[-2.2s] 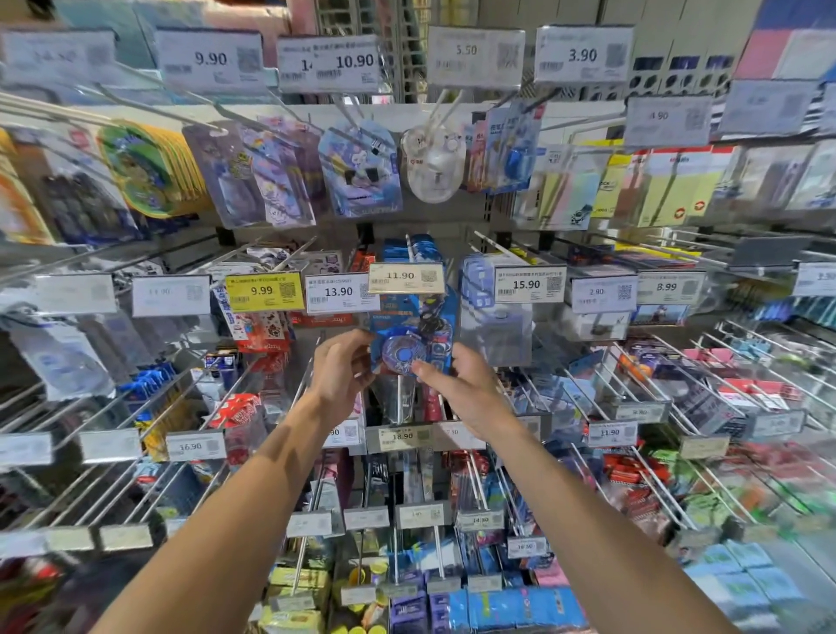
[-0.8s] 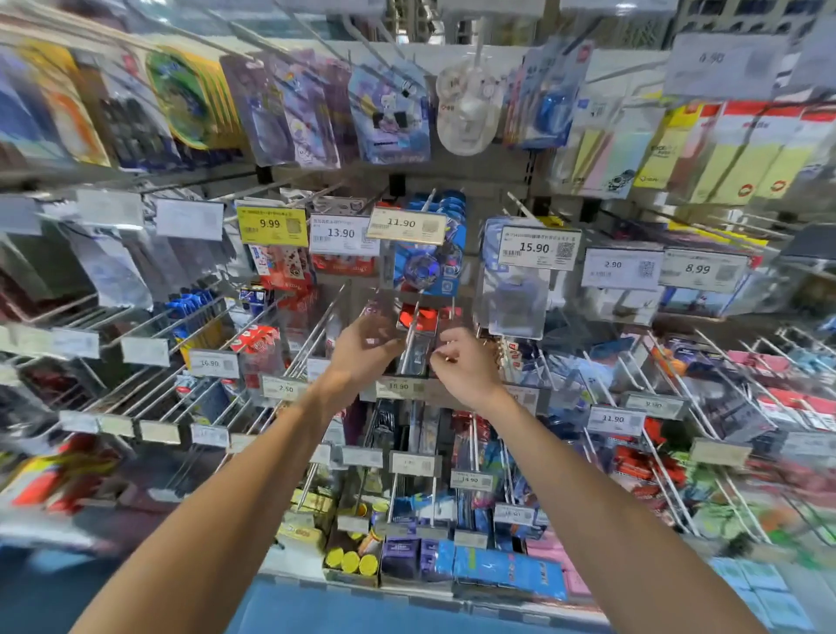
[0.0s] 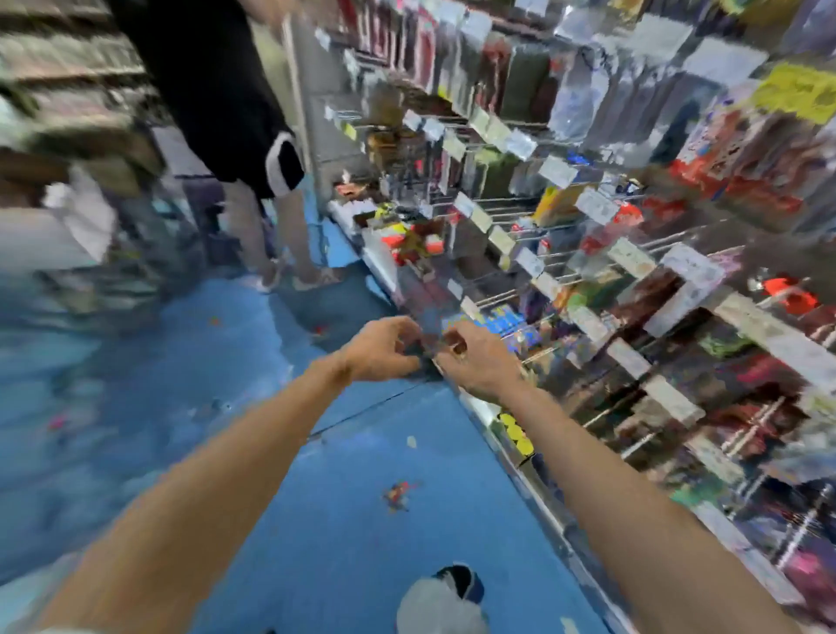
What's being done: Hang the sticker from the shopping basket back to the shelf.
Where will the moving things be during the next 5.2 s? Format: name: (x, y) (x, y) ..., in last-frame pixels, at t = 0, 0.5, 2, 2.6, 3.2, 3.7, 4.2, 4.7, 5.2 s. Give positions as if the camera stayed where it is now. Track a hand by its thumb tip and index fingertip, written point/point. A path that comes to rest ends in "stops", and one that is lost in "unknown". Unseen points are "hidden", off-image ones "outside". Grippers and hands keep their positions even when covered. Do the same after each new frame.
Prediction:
left hand: (419, 364)/(417, 342) outside unknown
right hand: (440, 362)/(448, 349) outside unknown

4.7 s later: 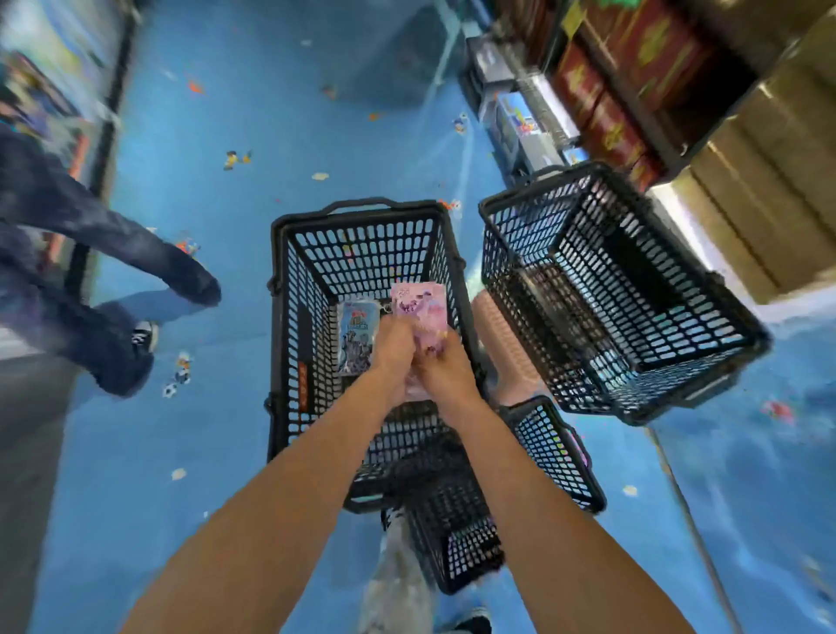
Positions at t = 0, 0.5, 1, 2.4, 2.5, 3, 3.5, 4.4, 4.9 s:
pink sticker pack: (422, 324) (661, 484) outside hidden hidden hidden hidden hidden hidden
pink sticker pack: hidden (618, 463) outside hidden hidden hidden hidden hidden hidden
left hand: (422, 331)/(427, 336) (615, 419)/(632, 444) outside unknown
right hand: (407, 348)/(413, 335) (650, 544)/(647, 511) outside unknown

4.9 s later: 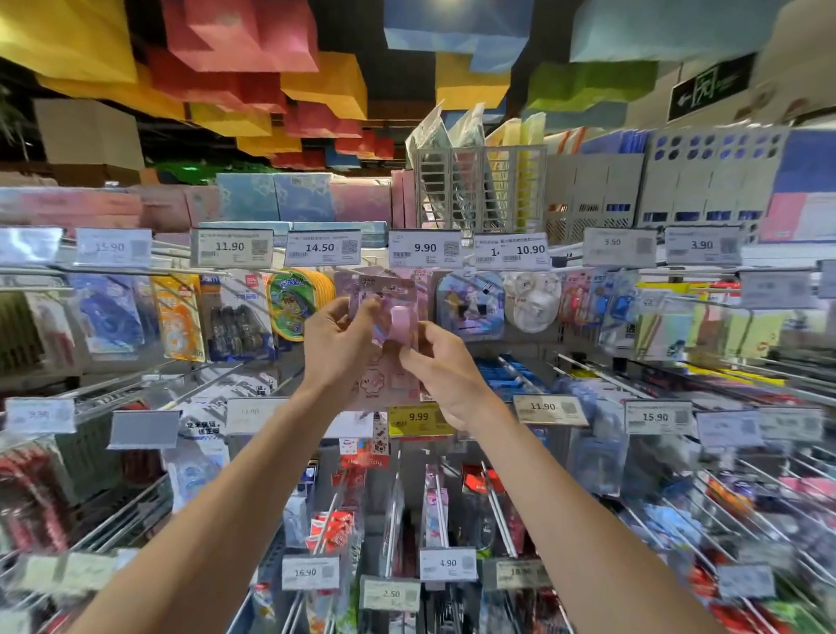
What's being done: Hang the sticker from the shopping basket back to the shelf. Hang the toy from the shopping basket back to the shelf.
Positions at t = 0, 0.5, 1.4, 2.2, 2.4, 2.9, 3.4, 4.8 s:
pink sticker pack: (391, 337) (411, 334) (412, 315) hidden hidden hidden hidden hidden
pink sticker pack: hidden (367, 353) (371, 349) (405, 332) (407, 328) (405, 314) (396, 313) hidden
left hand: (375, 297)/(382, 319) (342, 319)/(358, 331) (344, 308)/(359, 310) (385, 287)/(391, 279) (377, 307)/(383, 297) (389, 330)/(376, 323) (401, 352)/(398, 347) unknown
right hand: (393, 347)/(384, 331) (410, 332)/(411, 318) (423, 306)/(436, 315) (413, 322)/(410, 329) (403, 310)/(411, 338) (417, 329)/(416, 339) (442, 350)/(443, 351) unknown

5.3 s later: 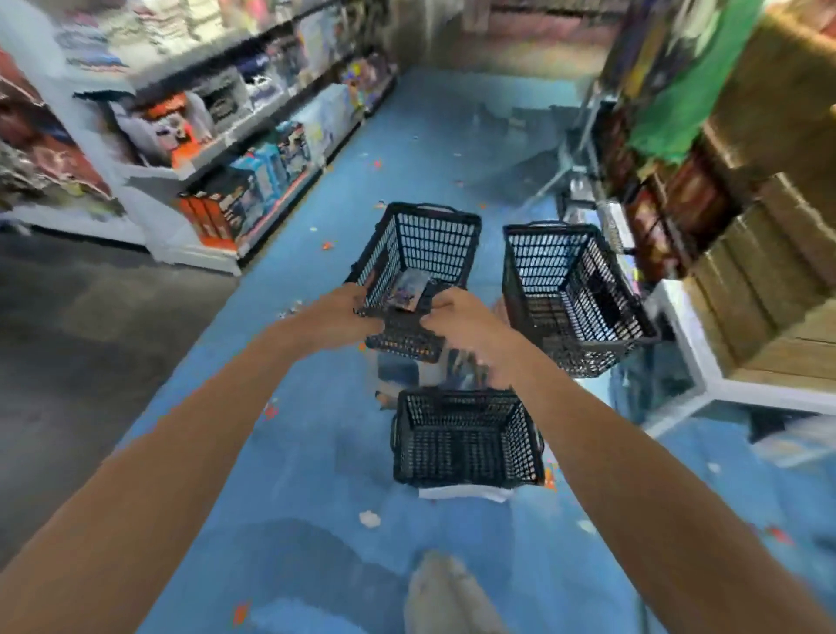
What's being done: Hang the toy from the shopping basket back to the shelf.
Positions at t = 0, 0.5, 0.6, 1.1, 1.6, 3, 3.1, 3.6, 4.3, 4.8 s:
blue cartoon toy pack: (409, 289) (409, 289) (409, 289) (409, 289) (413, 285) (409, 255) (402, 256) (301, 290) outside hidden
clear plastic packs with red labels: hidden hidden hidden hidden hidden (397, 244) (388, 246) (280, 281) outside hidden
left hand: (382, 322)/(372, 304) (414, 232)/(409, 220) (410, 228)/(408, 216) (411, 249)/(412, 250) (413, 283)/(410, 284) (419, 248)/(423, 256) (413, 251)/(418, 261) (315, 284)/(329, 293) outside unknown
right hand: (427, 323)/(438, 316) (443, 231)/(453, 232) (438, 231)/(448, 237) (420, 259)/(430, 266) (411, 285)/(410, 290) (416, 254)/(409, 257) (408, 255)/(404, 259) (301, 280)/(308, 288) outside unknown

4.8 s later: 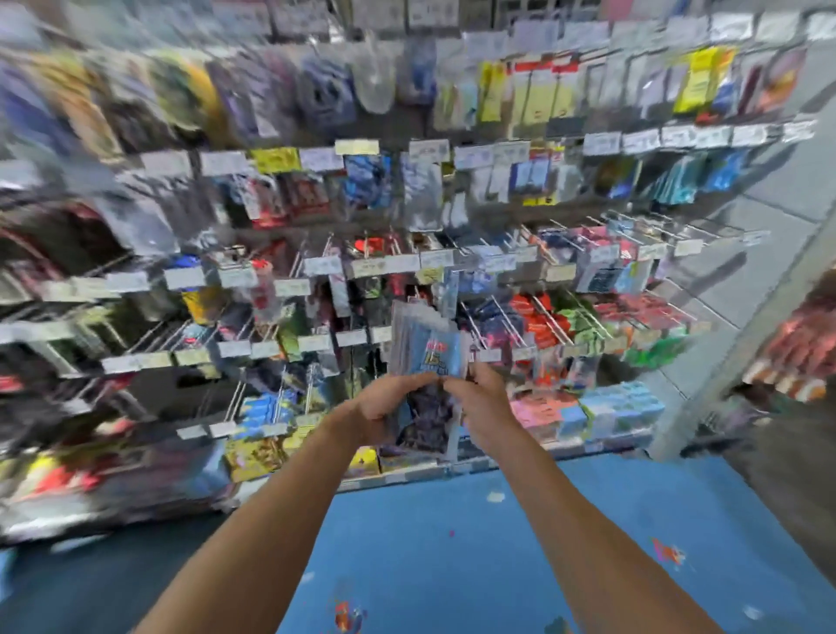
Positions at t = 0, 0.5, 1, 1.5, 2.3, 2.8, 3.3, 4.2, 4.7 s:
blue cartoon toy pack: (430, 386) (375, 365) (311, 324) (252, 284) (211, 246) (193, 208) (182, 199) stops
clear plastic packs with red labels: (402, 359) (329, 362) (270, 330) (176, 294) (180, 223) (158, 220) (153, 222) (160, 225) (160, 226)
hinged price tag holder: (166, 163) (166, 163) (166, 163) (166, 163) (166, 163) (157, 143) stops
left hand: (439, 378)/(443, 392) (360, 349)/(361, 371) (291, 328)/(288, 332) (175, 286)/(185, 291) (167, 182)/(153, 180) (169, 194)/(147, 141) (168, 200)/(143, 141) (178, 207)/(145, 144) (179, 209)/(145, 143)
right hand: (445, 388)/(450, 387) (381, 355)/(390, 349) (318, 316)/(317, 308) (268, 280)/(259, 275) (220, 217)/(223, 217) (232, 224)/(219, 218) (211, 219)/(201, 209) (214, 223)/(199, 208) (208, 219)/(198, 209)

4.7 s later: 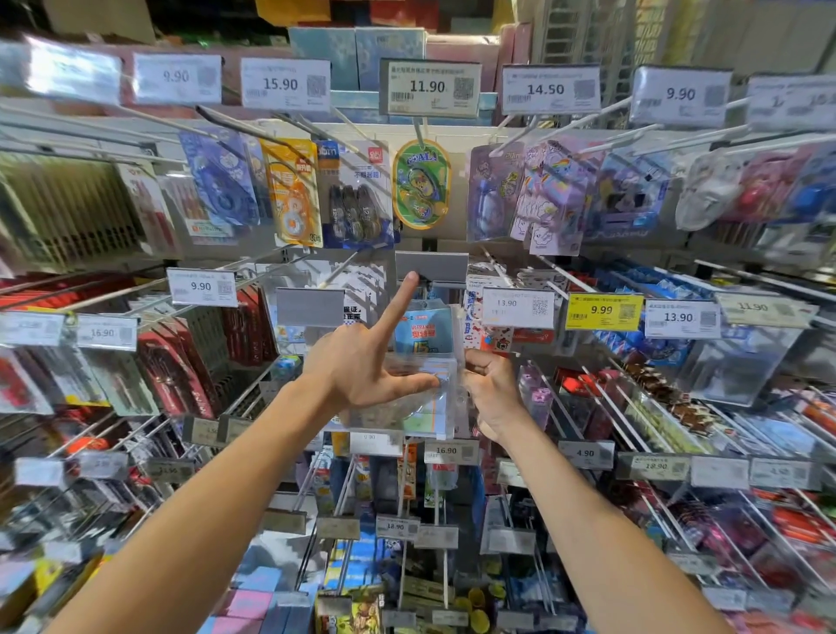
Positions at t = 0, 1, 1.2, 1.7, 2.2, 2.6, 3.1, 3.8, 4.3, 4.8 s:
clear plastic packs with red labels: (408, 403) (419, 395) (437, 385) (473, 390) (471, 429) (469, 439) (484, 450) (501, 455) (500, 464) (508, 473)
hinged price tag holder: (431, 268) (430, 270) (429, 268) (427, 291) (427, 298) stops
left hand: (439, 376)/(411, 267) (443, 369)/(398, 269) (447, 358)/(401, 270) (479, 353)/(419, 296) (465, 378)/(480, 377) (453, 373)/(478, 392) (486, 407)/(500, 431) (510, 397)/(511, 425) (504, 436)/(518, 430) (520, 433)/(518, 423)
right hand: (444, 370)/(439, 358) (439, 339)/(439, 347) (477, 343)/(461, 355) (511, 375)/(490, 384) (506, 408)/(494, 400) (500, 403)/(494, 411) (514, 394)/(517, 386) (525, 400)/(526, 398) (520, 393)/(519, 379) (525, 414)/(531, 413)

